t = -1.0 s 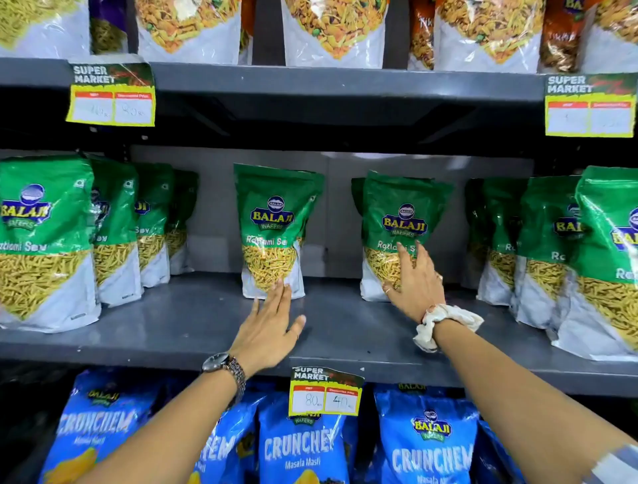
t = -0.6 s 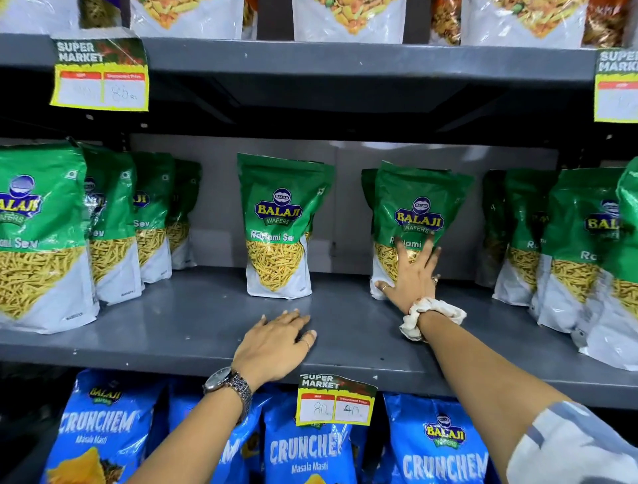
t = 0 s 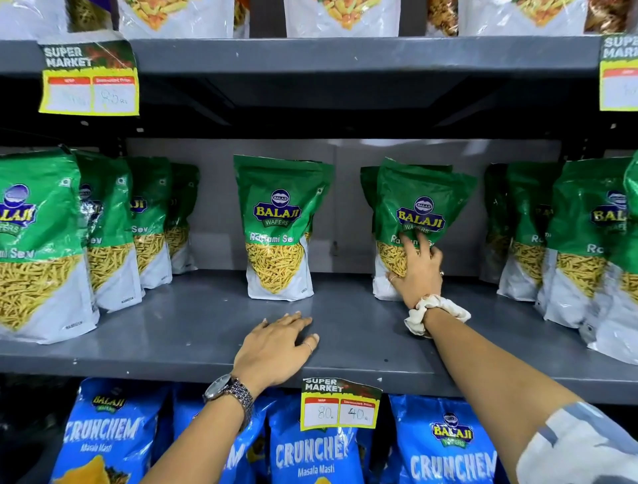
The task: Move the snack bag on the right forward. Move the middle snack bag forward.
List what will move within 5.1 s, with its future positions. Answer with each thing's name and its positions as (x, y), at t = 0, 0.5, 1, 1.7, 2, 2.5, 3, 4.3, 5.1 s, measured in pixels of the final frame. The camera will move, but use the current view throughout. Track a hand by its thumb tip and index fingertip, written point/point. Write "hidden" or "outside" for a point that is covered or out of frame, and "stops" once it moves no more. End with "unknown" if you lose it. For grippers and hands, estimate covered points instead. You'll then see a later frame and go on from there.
green Balaji Ratlami Sev bag: (419, 230) (432, 238) (463, 246) (468, 246) stops
green Balaji Ratlami Sev bag: (280, 228) (280, 228) (280, 228) (280, 228) (280, 228) (280, 228) (278, 225) (240, 248) (228, 247)
left hand: (316, 333)/(313, 312) (317, 333)/(312, 313) (317, 334)/(311, 316) (317, 335)/(312, 317) (304, 325)/(305, 322) (205, 318)/(210, 313) (173, 321)/(184, 313) (171, 328)/(186, 309) (172, 328)/(186, 308)
right hand: (391, 278)/(401, 239) (402, 294)/(418, 245) (427, 313)/(448, 259) (432, 316)/(452, 261) (418, 307)/(445, 259) (313, 286)/(318, 246) (234, 263)/(275, 221) (193, 313)/(226, 244) (165, 340)/(251, 297)

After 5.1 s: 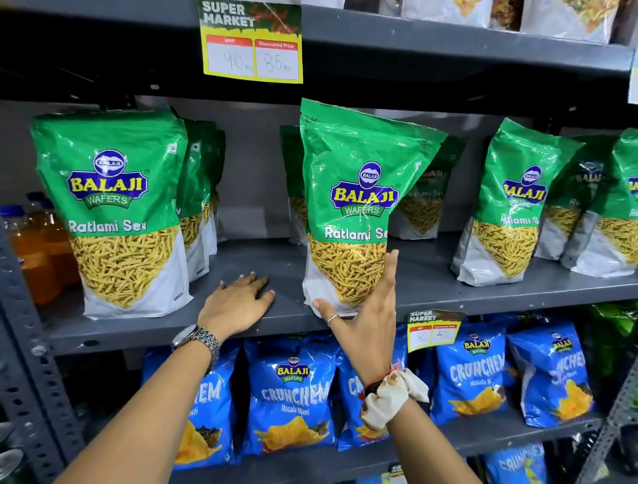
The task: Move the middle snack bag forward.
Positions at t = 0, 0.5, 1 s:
green Balaji Ratlami Sev bag: (359, 210) (343, 205) (343, 204)
right hand: (315, 294)/(395, 249) (302, 286)/(368, 243) (301, 286)/(366, 242)

